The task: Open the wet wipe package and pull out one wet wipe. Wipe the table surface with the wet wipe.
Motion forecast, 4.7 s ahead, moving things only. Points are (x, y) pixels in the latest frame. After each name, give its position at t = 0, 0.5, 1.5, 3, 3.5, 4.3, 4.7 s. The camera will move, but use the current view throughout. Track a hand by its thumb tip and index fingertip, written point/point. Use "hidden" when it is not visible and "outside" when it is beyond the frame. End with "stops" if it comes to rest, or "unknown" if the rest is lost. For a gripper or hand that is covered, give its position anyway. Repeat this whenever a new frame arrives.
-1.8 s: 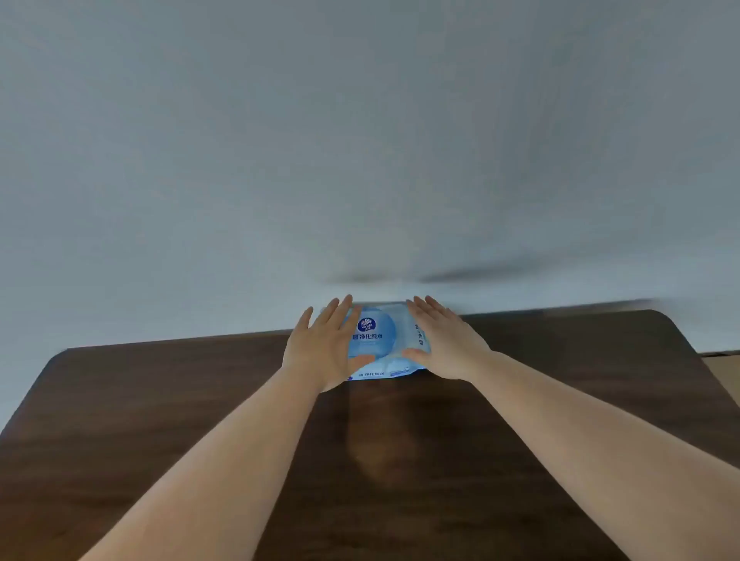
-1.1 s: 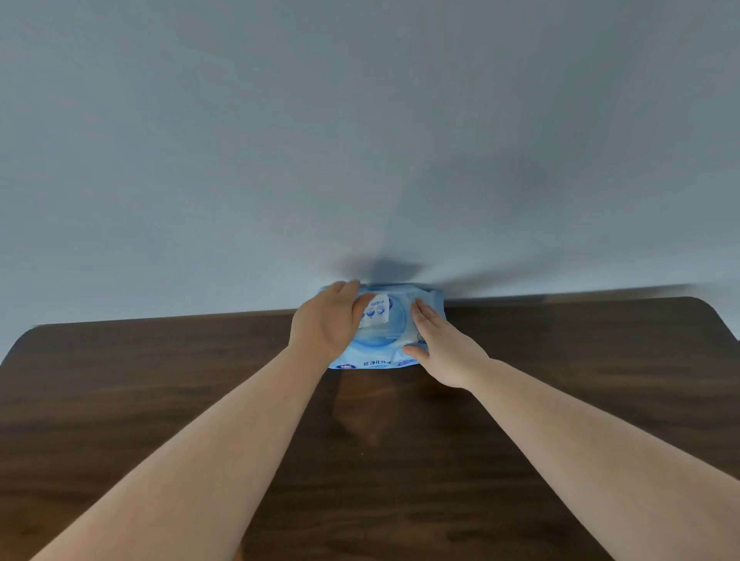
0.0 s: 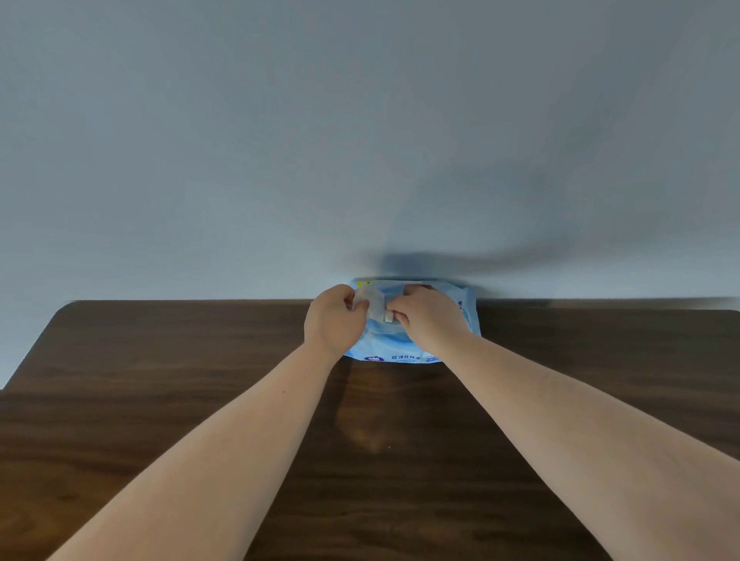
white wet wipe: (388, 315) (415, 297) (321, 344) (186, 442) (79, 423) (513, 419) outside
left hand: (358, 299)/(347, 314) (395, 273)/(382, 292) (311, 336)/(315, 331) (108, 541)/(39, 500) (109, 537)/(43, 496) (421, 472)/(383, 399) (585, 496)/(525, 401)
right hand: (394, 307)/(391, 306) (420, 280)/(424, 285) (320, 328)/(321, 313) (145, 448)/(172, 399) (29, 442)/(50, 393) (479, 407)/(493, 369) (729, 434)/outside

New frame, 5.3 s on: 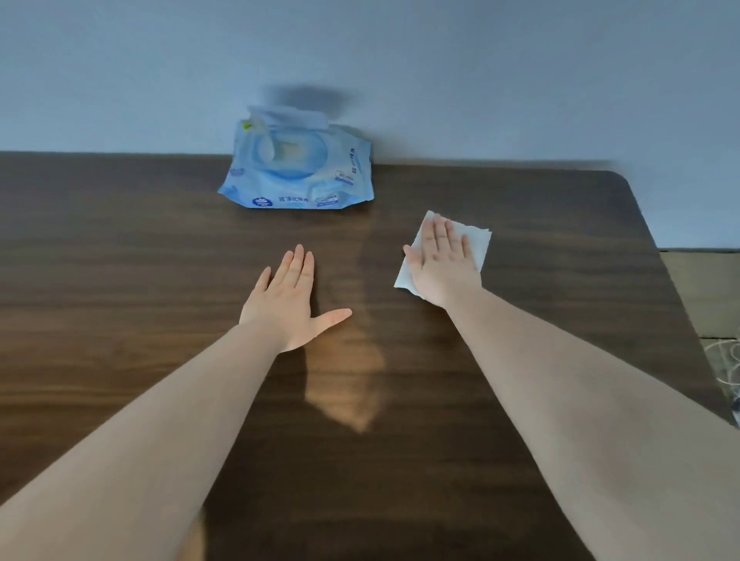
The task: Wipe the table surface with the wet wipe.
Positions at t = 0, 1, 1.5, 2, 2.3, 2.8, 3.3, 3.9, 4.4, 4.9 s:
white wet wipe: (443, 257) outside (133, 264) (483, 261) (602, 288) (582, 321) (256, 338) outside (20, 358) (409, 342)
left hand: (349, 307)/(309, 248) outside (10, 377)/outside (350, 313)/(321, 250) (435, 311)/(402, 247) (408, 326)/(374, 262) (100, 428)/(28, 368) outside outside (250, 412)/(217, 343)
right hand: (412, 245)/(433, 217) outside (82, 270)/(98, 233) (452, 248)/(471, 222) (574, 265)/(597, 246) (553, 300)/(576, 278) (210, 335)/(228, 290) outside outside (372, 332)/(395, 294)

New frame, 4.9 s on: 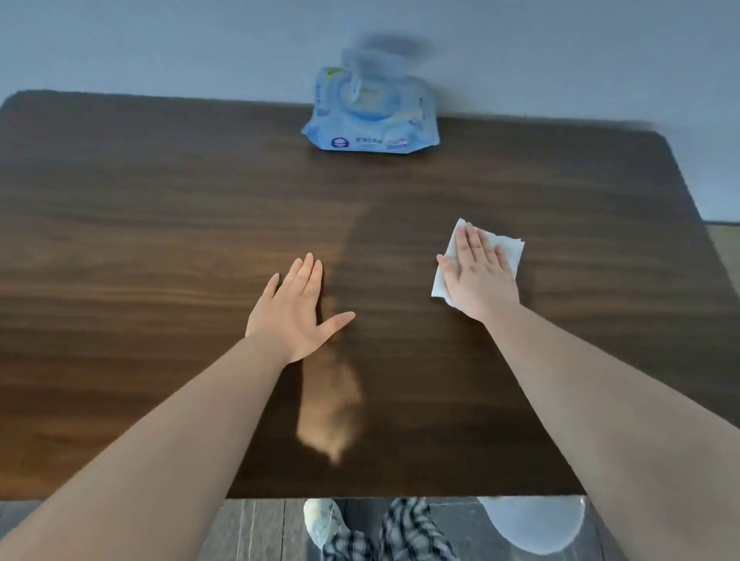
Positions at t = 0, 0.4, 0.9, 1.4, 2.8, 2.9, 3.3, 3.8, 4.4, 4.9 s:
white wet wipe: (478, 266) (660, 298) (587, 286) (257, 254) (350, 312) (422, 315) (642, 344) (677, 352) (327, 308) (58, 319)
left hand: (351, 308)/(316, 255) (511, 313)/(474, 251) (458, 308)/(420, 247) (110, 360)/(24, 326) (240, 369)/(177, 310) (309, 363)/(252, 300) (517, 380)/(469, 295) (524, 379)/(473, 296) (204, 397)/(121, 349) (85, 419)/(3, 375)
right hand: (446, 256)/(464, 226) (631, 278)/(658, 259) (557, 268)/(581, 245) (216, 256)/(232, 219) (311, 312)/(323, 270) (386, 309)/(399, 269) (609, 324)/(631, 298) (646, 329)/(673, 308) (288, 307)/(306, 266) (0, 344)/(11, 296)

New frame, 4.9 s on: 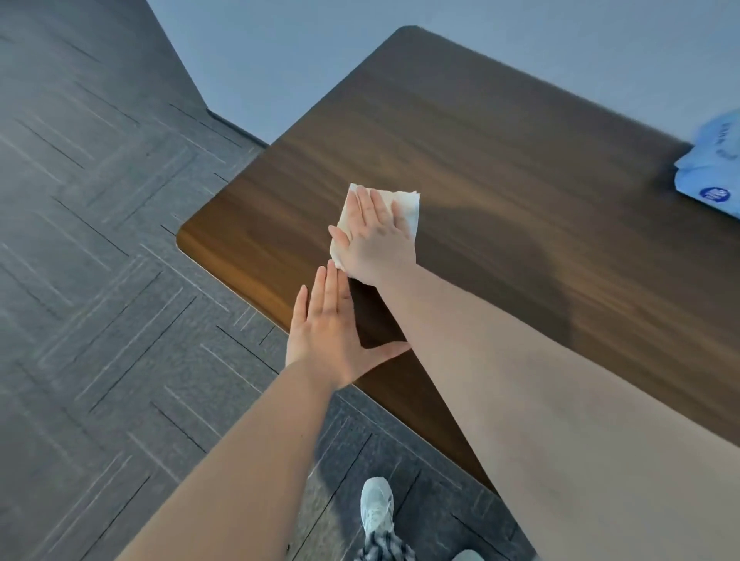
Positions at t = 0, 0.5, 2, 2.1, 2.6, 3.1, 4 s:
white wet wipe: (376, 229) (401, 261) outside outside (624, 446) (362, 286) (490, 388)
left hand: (408, 336)/(343, 256) (407, 344)/(339, 268) outside outside (483, 407)/(444, 299) (329, 346)/(290, 247) (442, 400)/(419, 292)
right hand: (337, 227)/(356, 192) (361, 260)/(379, 221) outside outside (585, 415)/(621, 376) (319, 275)/(347, 238) (445, 373)/(471, 325)

